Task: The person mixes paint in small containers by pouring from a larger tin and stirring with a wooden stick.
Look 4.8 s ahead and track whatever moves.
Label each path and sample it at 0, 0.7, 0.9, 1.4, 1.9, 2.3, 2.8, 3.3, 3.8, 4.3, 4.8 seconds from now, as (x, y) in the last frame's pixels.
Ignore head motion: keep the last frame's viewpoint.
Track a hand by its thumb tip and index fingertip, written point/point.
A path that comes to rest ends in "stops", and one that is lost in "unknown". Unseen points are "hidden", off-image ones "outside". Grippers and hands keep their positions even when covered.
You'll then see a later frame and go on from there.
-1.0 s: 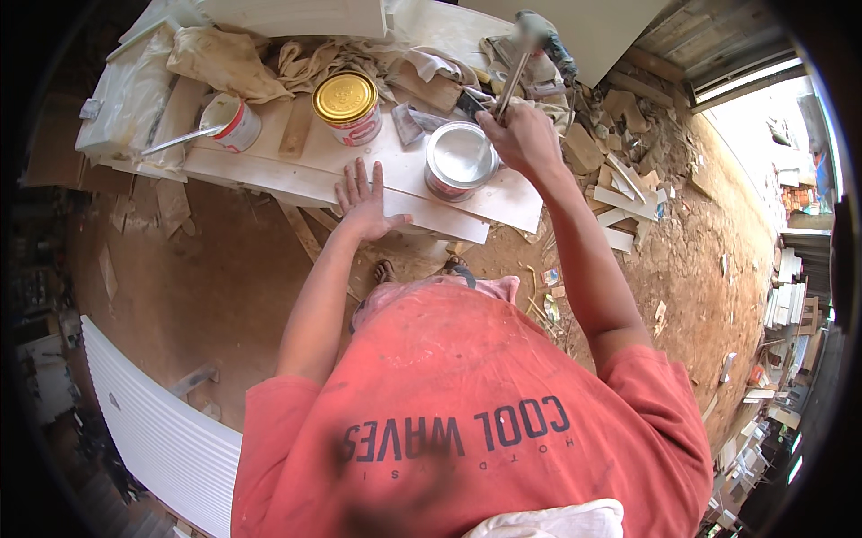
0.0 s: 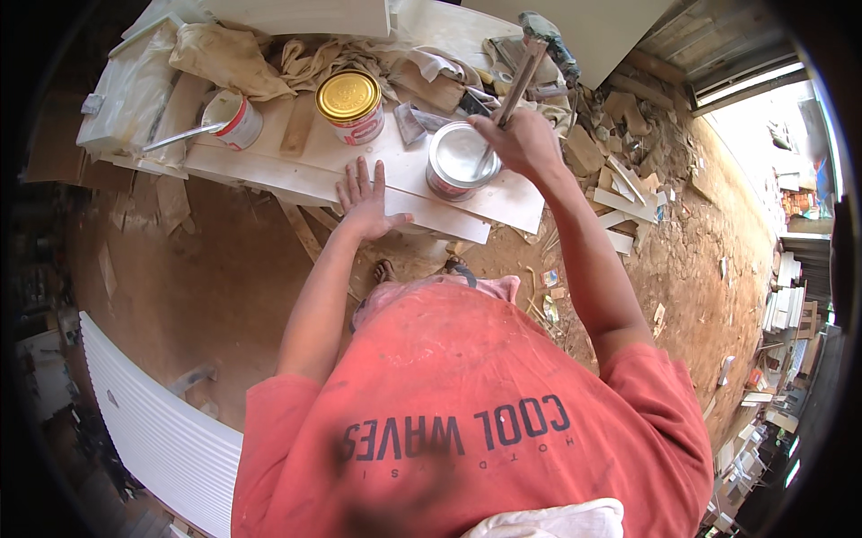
long wooden stirring stick: (508, 106) (506, 111) (515, 105) (504, 112) (510, 114) (515, 106) (506, 108) (503, 121) (510, 108) (530, 120) (572, 106)
right hand: (471, 120)/(494, 134) (465, 118)/(483, 142) (473, 104)/(484, 126) (464, 121)/(482, 142) (478, 132)/(493, 135) (482, 124)/(494, 128) (469, 121)/(474, 122) (475, 139)/(483, 140) (484, 122)/(491, 120) (522, 102)/(524, 114) (579, 75)/(574, 88)

